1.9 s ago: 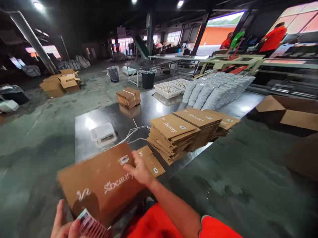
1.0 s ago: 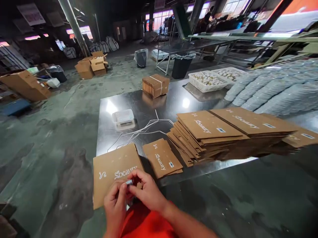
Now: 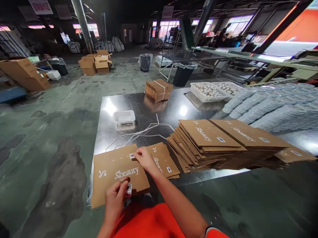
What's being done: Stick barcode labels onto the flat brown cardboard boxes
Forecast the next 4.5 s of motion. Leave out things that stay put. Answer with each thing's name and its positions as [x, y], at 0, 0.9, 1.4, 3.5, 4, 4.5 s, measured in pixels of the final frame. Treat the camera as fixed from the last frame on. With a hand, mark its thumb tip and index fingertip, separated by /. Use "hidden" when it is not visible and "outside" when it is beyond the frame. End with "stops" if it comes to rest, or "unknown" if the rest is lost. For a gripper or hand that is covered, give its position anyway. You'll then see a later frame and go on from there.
strip of barcode labels: [128, 190] [127, 191] [107, 191] [131, 189] [129, 190] [128, 188]
flat brown cardboard box: [119, 172] [119, 172] [121, 171] [168, 162] stops
small white barcode label: [133, 156] [133, 157] [133, 155] [172, 171] stops
small white barcode label: hidden hidden hidden [136, 183] [127, 180] [132, 156]
left hand: [127, 180]/[130, 183] [127, 179]/[129, 179] [102, 179]/[103, 183] [133, 191]/[128, 189] [125, 185]/[126, 199] [125, 180]/[128, 178]
right hand: [135, 154]/[136, 157] [132, 155]/[136, 151] [137, 163]/[139, 158] [131, 189]/[129, 184] [132, 178]/[133, 182] [135, 154]/[136, 158]

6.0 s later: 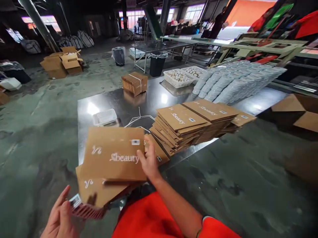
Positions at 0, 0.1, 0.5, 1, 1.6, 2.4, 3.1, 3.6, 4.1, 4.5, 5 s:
strip of barcode labels: [85, 208] [87, 210] [115, 201] [116, 200] [116, 197] [115, 190] [114, 191] [93, 200] [110, 198] [119, 199] [118, 200]
flat brown cardboard box: [115, 154] [135, 139] [148, 152] [148, 152] [148, 152] [148, 152] [148, 152] [148, 152] hidden hidden hidden
flat brown cardboard box: [99, 186] [99, 186] [99, 186] [99, 186] [99, 186] [99, 186] [99, 186] [108, 173] [147, 153] stops
small white barcode label: [135, 142] [155, 139] [158, 157] [157, 158] [157, 158] [157, 158] [157, 158] [157, 158] hidden hidden hidden
small white barcode label: hidden hidden hidden [113, 189] [114, 171] [116, 156] [117, 156] [118, 154] [157, 157] stops
left hand: [69, 198]/[69, 190] [72, 200]/[75, 192] [107, 195]/[112, 196] [111, 193]/[113, 188] [110, 190]/[111, 205] [112, 183]/[113, 194] [110, 184]/[114, 191] [81, 188]/[82, 186] [103, 190]/[106, 185] [113, 187]/[117, 193] [114, 191]/[116, 200]
right hand: [139, 152]/[143, 140] [151, 149]/[154, 142] [155, 163]/[158, 158] [114, 194]/[113, 187] [117, 170]/[119, 173] [120, 153]/[120, 156] [119, 153]/[122, 152] [121, 158]/[122, 152] [155, 161]/[161, 161] [121, 184]/[121, 178] [114, 189]/[115, 189]

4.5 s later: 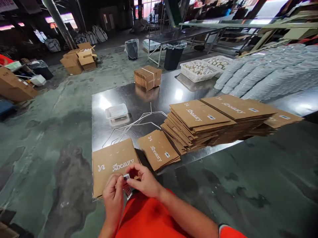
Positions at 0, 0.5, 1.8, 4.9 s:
strip of barcode labels: [127, 188] [126, 188] [126, 180] [132, 178]
small white barcode label: [126, 177] [123, 177] [129, 149] [171, 155]
right hand: [130, 175]/[130, 169] [124, 178]/[124, 178] [130, 148]/[130, 150] [131, 172]/[131, 170]

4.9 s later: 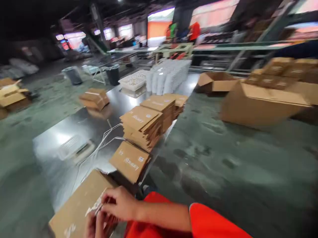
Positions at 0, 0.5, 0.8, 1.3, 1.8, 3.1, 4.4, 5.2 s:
strip of barcode labels: [103, 218] [102, 224] [99, 224] [100, 220] [101, 219] [93, 234] [97, 231] [100, 229]
flat brown cardboard box: [83, 208] [83, 208] [83, 208] [83, 208] [83, 208] hidden [124, 162] [124, 162]
small white barcode label: [98, 209] [95, 205] [98, 182] [98, 182] [99, 182] hidden [134, 163] [134, 163]
right hand: [100, 213]/[99, 209] [95, 202]/[97, 204] [96, 179]/[98, 182] [97, 179]/[99, 182] [95, 185]/[99, 178] unknown

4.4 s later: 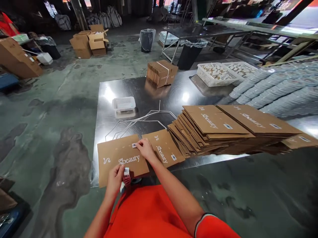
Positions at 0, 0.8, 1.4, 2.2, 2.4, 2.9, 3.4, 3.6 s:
strip of barcode labels: [127, 176] [127, 175] [114, 178] [130, 179] [130, 179] [131, 183] [130, 180] [127, 177]
flat brown cardboard box: [122, 159] [122, 159] [122, 158] [163, 148] stops
small white barcode label: [135, 145] [134, 146] [133, 144] [173, 153] [173, 155] stops
small white barcode label: hidden hidden hidden hidden hidden [131, 171] [134, 157] [136, 147]
left hand: [126, 164]/[123, 174] [126, 164]/[125, 173] [106, 165]/[108, 169] [124, 169]/[127, 172] [126, 169]/[129, 174] [128, 171]/[128, 170] [127, 168]/[123, 182] [125, 166]/[123, 177]
right hand: [137, 144]/[137, 146] [135, 144]/[138, 142] [137, 152]/[139, 145] [170, 160]/[174, 154] [169, 161]/[172, 155] [130, 173]/[129, 168] [135, 155]/[135, 157] [137, 145]/[137, 147]

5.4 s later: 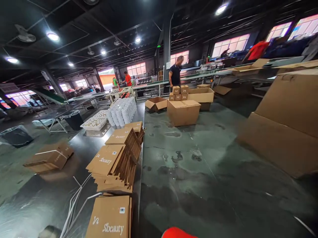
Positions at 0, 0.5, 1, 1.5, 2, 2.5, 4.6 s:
flat brown cardboard box: hidden outside [106, 225] outside outside outside hidden
flat brown cardboard box: hidden outside outside outside outside outside [104, 219]
small white barcode label: hidden [87, 222] [117, 211] [108, 223] [108, 223] [108, 223] hidden
small white barcode label: hidden hidden hidden outside outside outside [117, 207]

